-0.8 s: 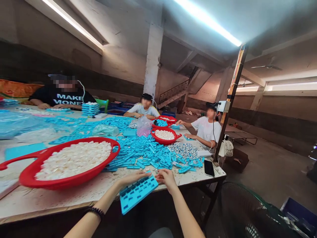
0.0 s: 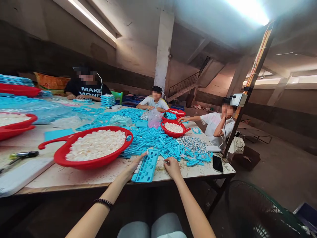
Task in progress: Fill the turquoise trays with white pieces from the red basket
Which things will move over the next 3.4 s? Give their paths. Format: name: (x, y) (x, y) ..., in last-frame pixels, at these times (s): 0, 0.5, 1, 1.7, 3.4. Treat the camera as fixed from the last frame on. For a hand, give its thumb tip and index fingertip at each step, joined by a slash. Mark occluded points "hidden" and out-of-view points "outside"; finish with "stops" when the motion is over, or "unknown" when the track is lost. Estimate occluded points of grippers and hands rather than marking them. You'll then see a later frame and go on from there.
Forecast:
right hand: (166, 164)/(164, 161) (167, 163)/(166, 160) (168, 160)/(168, 160) (168, 160)/(169, 160) (150, 163)/(147, 162)

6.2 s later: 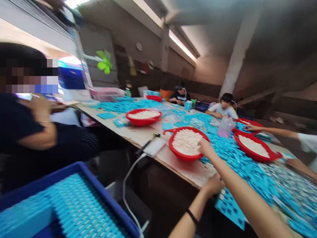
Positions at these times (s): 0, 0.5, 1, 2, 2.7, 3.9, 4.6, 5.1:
turquoise slotted tray: (231, 207) (231, 202) (231, 198) (232, 194) (235, 197) (230, 198) (231, 188) (232, 190)
right hand: (203, 147)/(199, 146) (203, 151)/(201, 148) (217, 147)/(214, 142) (236, 179)/(233, 176) (236, 182)/(234, 179) (235, 187)/(235, 181) (248, 188)/(244, 183) (252, 187)/(251, 183)

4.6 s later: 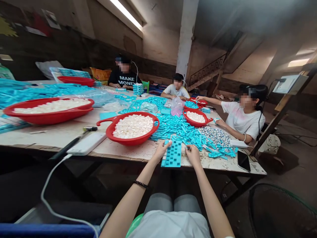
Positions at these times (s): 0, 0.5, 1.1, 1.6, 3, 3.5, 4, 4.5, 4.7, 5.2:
turquoise slotted tray: (172, 154) (174, 155) (172, 157) (171, 157) (173, 157) (173, 158) (174, 161) (171, 162) (173, 162) (174, 156)
left hand: (173, 142)/(171, 144) (173, 146)/(174, 143) (171, 145)/(174, 142) (172, 146)/(174, 141) (171, 148)/(173, 140) stops
right hand: (187, 149)/(185, 147) (186, 147)/(186, 145) (172, 150)/(170, 149) (171, 150)/(169, 150) (172, 149)/(170, 150) (171, 151)/(172, 151) (154, 133)/(150, 132) (143, 129)/(146, 126) (144, 125)/(145, 123) (179, 144)/(180, 143)

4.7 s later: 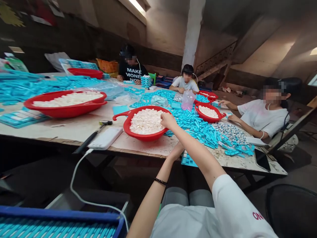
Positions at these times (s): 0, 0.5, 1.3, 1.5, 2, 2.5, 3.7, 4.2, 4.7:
turquoise slotted tray: (190, 157) (190, 151) (190, 152) (190, 153) (190, 152) (190, 151) (190, 151) (192, 154) (193, 153)
left hand: (190, 143)/(189, 134) (189, 145)/(190, 136) (188, 142)/(189, 135) (188, 142)/(189, 135) (188, 142)/(188, 135) (189, 144)/(188, 135) (190, 142)/(188, 142) (194, 149)/(193, 143) (194, 149)/(192, 145)
right hand: (158, 119)/(160, 116) (197, 140)/(196, 138) (189, 147)/(187, 145) (191, 146)/(188, 145) (190, 145)/(188, 146) (197, 145)/(194, 143) (191, 145)/(189, 145) (192, 148)/(191, 147) (194, 150)/(193, 145)

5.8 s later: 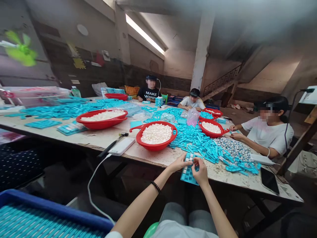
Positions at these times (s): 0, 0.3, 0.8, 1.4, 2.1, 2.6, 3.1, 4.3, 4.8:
turquoise slotted tray: (191, 169) (190, 169) (191, 165) (177, 160) (188, 157) stops
left hand: (194, 163)/(192, 158) (194, 162)/(192, 158) (192, 158)/(191, 152) (177, 154)/(175, 149) (187, 150)/(186, 147) (185, 152)/(184, 148) stops
right hand: (194, 164)/(192, 160) (194, 163)/(193, 159) (201, 159)/(201, 157) (198, 158)/(196, 154) (199, 154)/(198, 152) (187, 156)/(188, 154) (186, 157)/(185, 156) (186, 158)/(183, 156) (193, 152)/(191, 151)

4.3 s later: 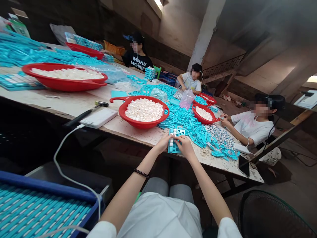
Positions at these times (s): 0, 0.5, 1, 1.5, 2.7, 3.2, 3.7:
left hand: (176, 135)/(176, 133) (174, 135)/(174, 133) (168, 133)/(170, 131) (171, 134)/(172, 132) (176, 137)/(177, 135) (178, 138)/(179, 134) (180, 141)/(180, 135)
right hand: (175, 141)/(172, 139) (184, 136)/(182, 135) (184, 142)/(181, 140) (186, 142)/(184, 140) (176, 142)/(174, 139) (176, 141)/(174, 140) (177, 143)/(177, 140)

